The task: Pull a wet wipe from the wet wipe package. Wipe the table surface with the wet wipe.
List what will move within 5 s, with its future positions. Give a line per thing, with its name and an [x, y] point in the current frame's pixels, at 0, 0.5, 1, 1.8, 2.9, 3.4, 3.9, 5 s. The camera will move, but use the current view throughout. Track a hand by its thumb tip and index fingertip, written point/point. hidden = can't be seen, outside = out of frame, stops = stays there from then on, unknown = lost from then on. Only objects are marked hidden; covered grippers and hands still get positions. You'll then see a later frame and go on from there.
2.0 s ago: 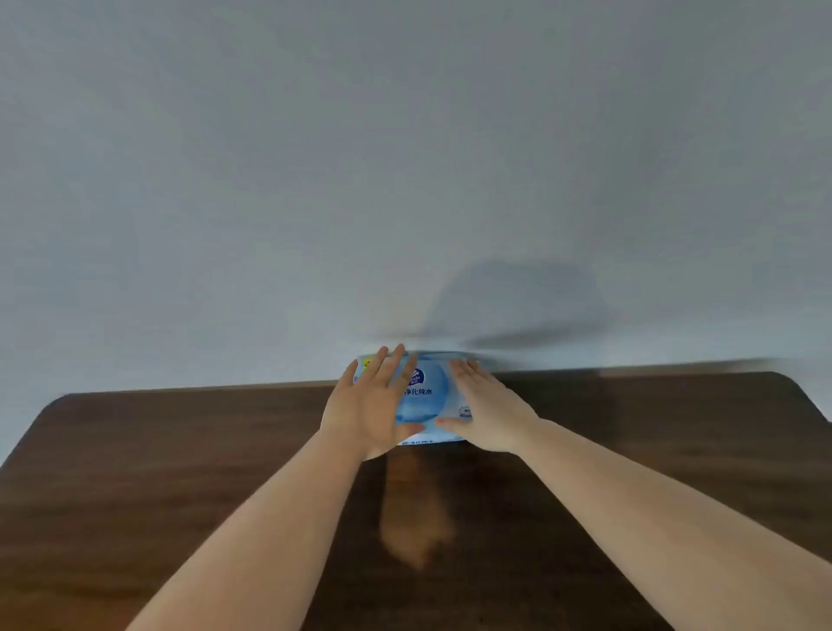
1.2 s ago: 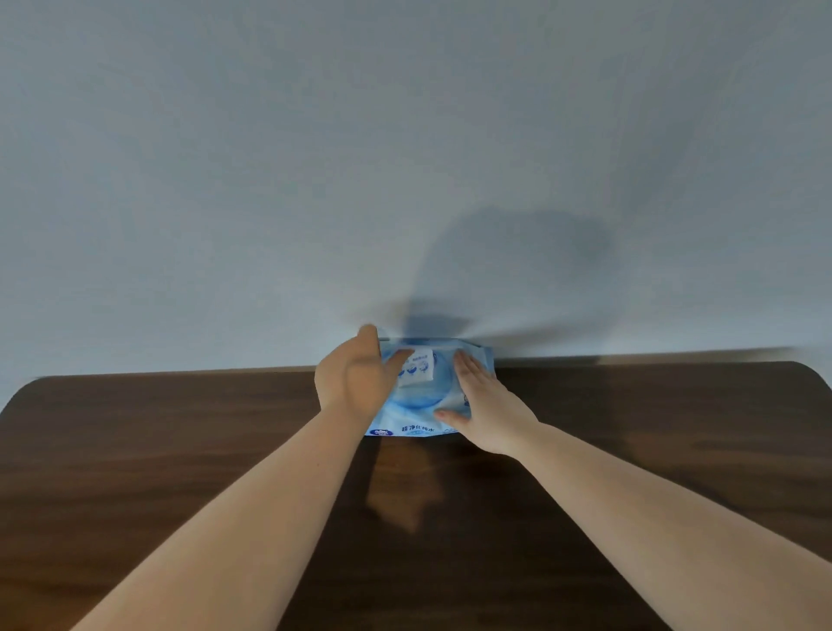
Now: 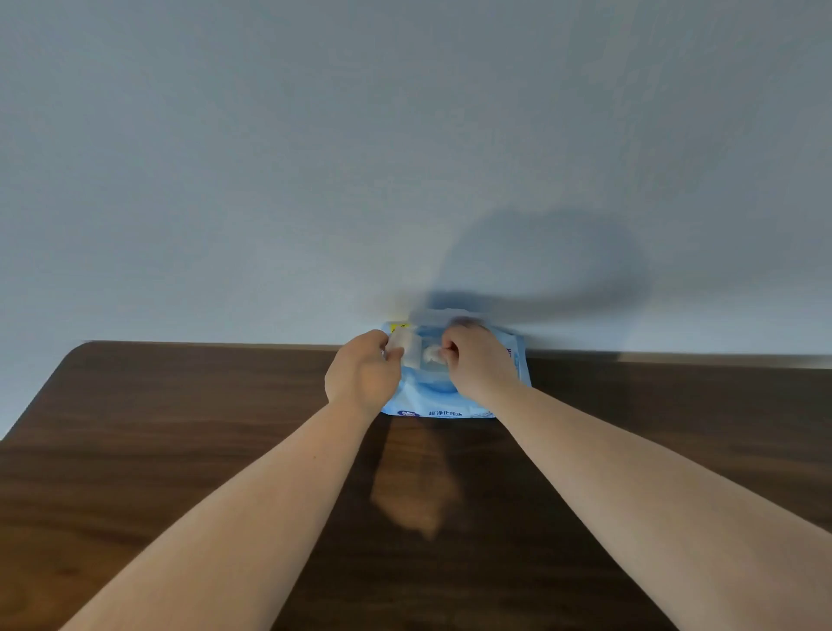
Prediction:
white wet wipe: [434, 354] [466, 336] [462, 366] [416, 360] [219, 455] [88, 468] [183, 465] [814, 498]
left hand: [393, 341]/[387, 356] [445, 328]/[430, 328] [422, 347]/[428, 348] [383, 339]/[393, 331] [63, 611]/outside [82, 626]/[26, 574] [96, 621]/[49, 564] [657, 576]/[615, 479]
right hand: [446, 344]/[450, 353] [496, 330]/[490, 339] [495, 349]/[481, 359] [429, 353]/[461, 322] [179, 486]/[194, 438] [36, 511]/[51, 459] [136, 502]/[153, 452] [761, 491]/[781, 461]

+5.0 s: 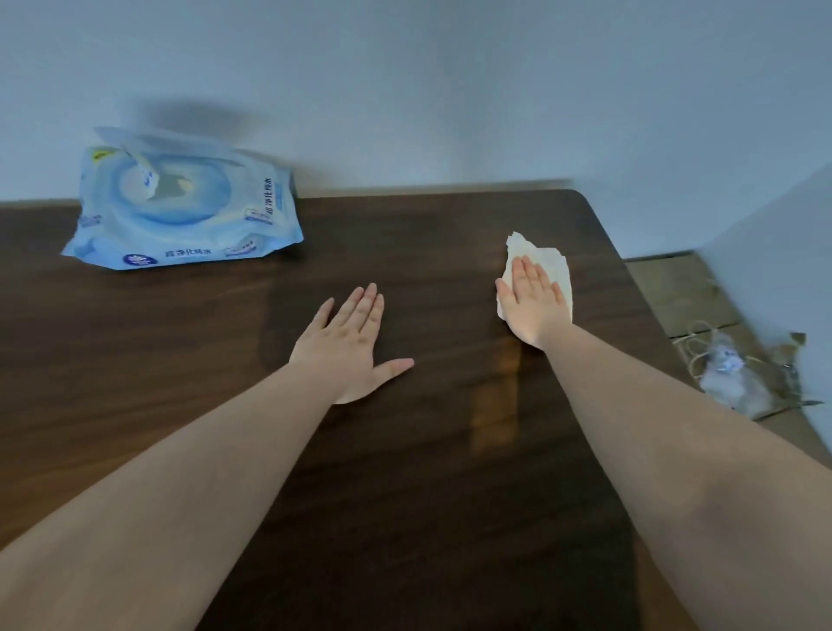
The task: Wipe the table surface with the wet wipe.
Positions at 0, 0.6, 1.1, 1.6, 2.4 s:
white wet wipe: [536, 277] [537, 291] [272, 314] outside outside
left hand: [412, 355]/[382, 291] [409, 364]/[378, 301] [75, 436]/[7, 369] outside outside
right hand: [501, 280]/[518, 258] [500, 296]/[516, 270] [219, 338]/[234, 292] outside outside

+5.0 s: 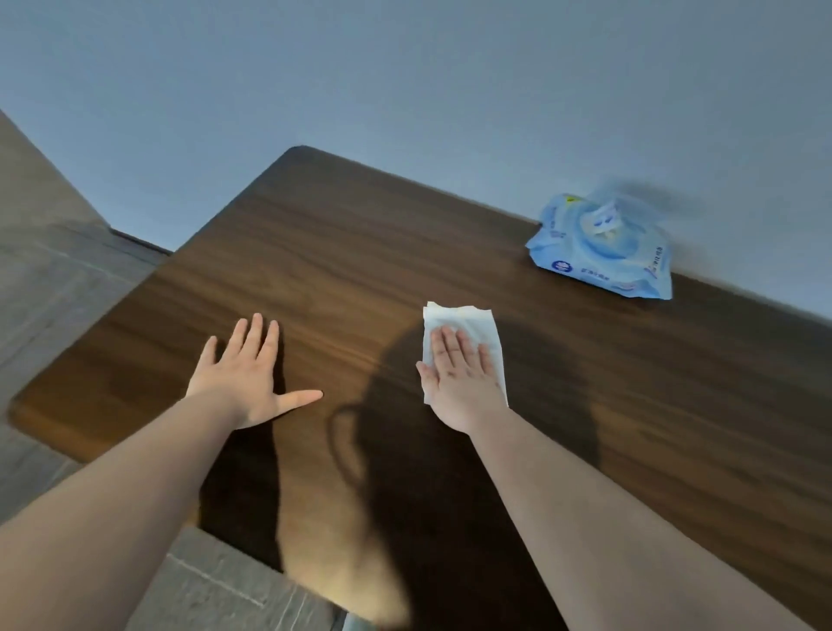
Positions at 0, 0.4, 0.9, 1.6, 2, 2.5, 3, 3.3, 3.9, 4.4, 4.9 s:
white wet wipe: [463, 351] [308, 293] [231, 276] [516, 349] [759, 442] outside outside [719, 439] [386, 298] [247, 272] [275, 309]
left hand: [324, 386]/[274, 316] [253, 386]/[203, 325] [253, 386]/[204, 325] [444, 383]/[417, 321] [658, 461]/[632, 385] [704, 495]/[666, 410] [659, 469]/[623, 388] [495, 426]/[463, 350] [246, 394]/[221, 327] [246, 392]/[221, 326] [251, 398]/[216, 327]
right hand: [424, 360]/[437, 328] [270, 309]/[282, 279] [195, 298]/[202, 266] [479, 354]/[491, 322] [713, 434]/[728, 406] outside outside [672, 428]/[694, 403] [348, 308]/[365, 279] [208, 284]/[221, 255] [236, 327]/[249, 292]

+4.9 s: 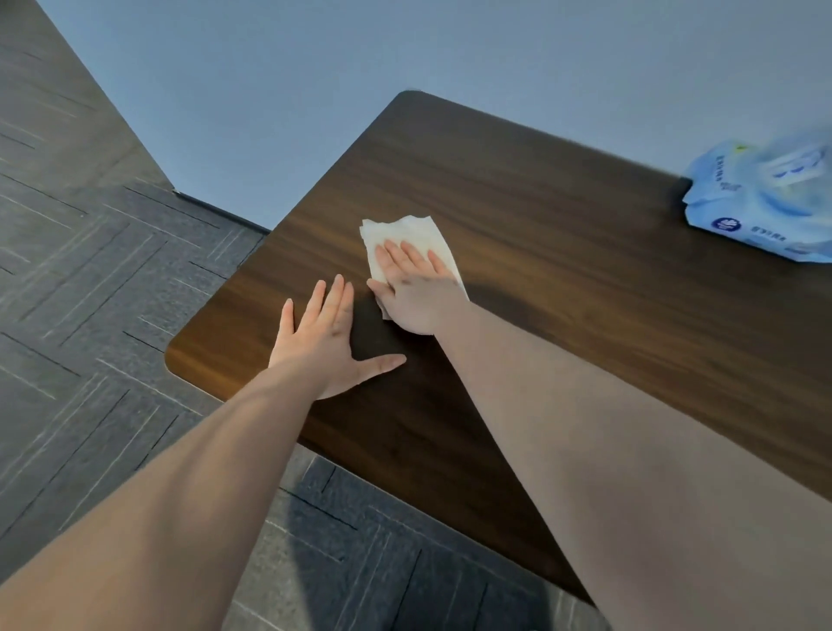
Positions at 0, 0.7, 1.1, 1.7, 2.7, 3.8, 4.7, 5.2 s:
white wet wipe: [410, 261] [822, 421] outside outside [563, 341] [513, 340] outside outside
left hand: [404, 352]/[353, 278] [701, 472]/[664, 359] outside outside [438, 402]/[386, 313] [443, 403]/[401, 318] outside outside
right hand: [374, 279]/[379, 243] [770, 410]/[783, 375] outside outside [520, 345]/[531, 306] [473, 351]/[478, 308] outside outside

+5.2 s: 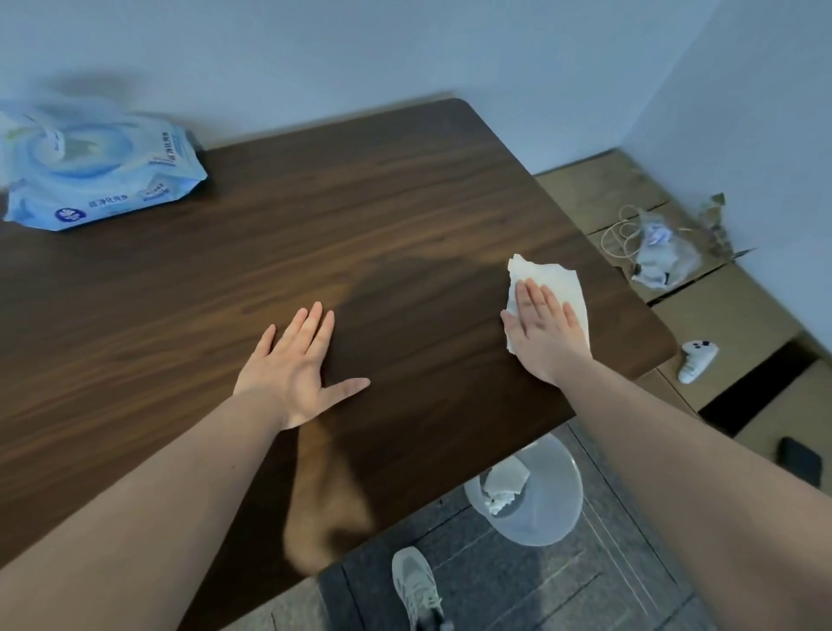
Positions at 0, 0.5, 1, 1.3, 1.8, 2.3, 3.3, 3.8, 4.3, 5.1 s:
white wet wipe: [547, 303] [385, 371] outside outside outside outside [420, 340] [529, 318] [450, 398] [639, 351]
left hand: [368, 375]/[332, 307] [208, 439]/[164, 376] outside outside outside outside [264, 474]/[225, 383] [294, 455]/[252, 369] [304, 453]/[269, 380] [578, 364]/[563, 311]
right hand: [506, 312]/[520, 281] [340, 393]/[351, 344] outside outside outside outside [379, 357]/[392, 316] [487, 326]/[506, 296] [410, 421]/[416, 369] [613, 383]/[610, 347]

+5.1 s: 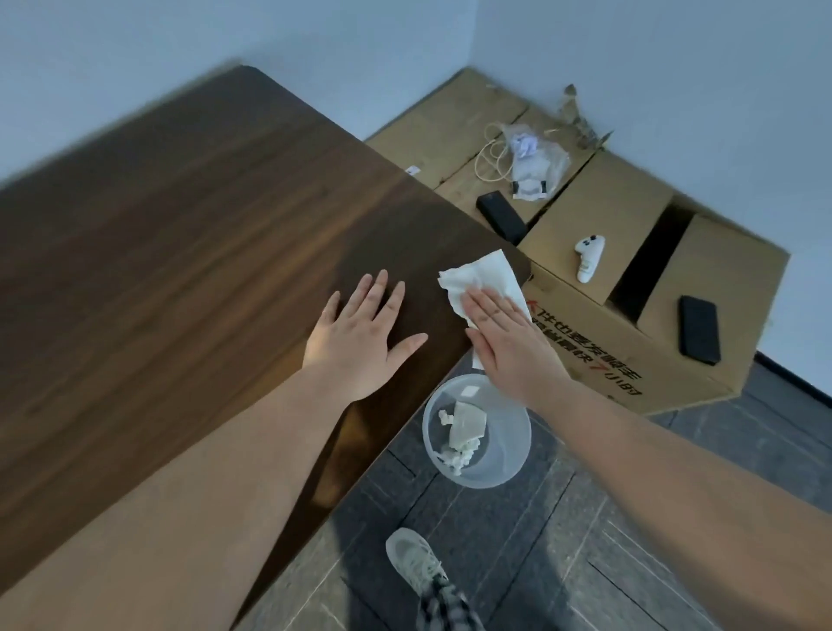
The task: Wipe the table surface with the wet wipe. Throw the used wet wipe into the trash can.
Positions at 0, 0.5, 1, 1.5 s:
white wet wipe: [485, 289] [564, 319] [524, 383] [484, 407]
left hand: [424, 328]/[402, 274] [534, 284]/[522, 237] stops
right hand: [468, 331]/[463, 292] [551, 344]/[551, 335] [510, 392]/[509, 381] [492, 407]/[499, 393]

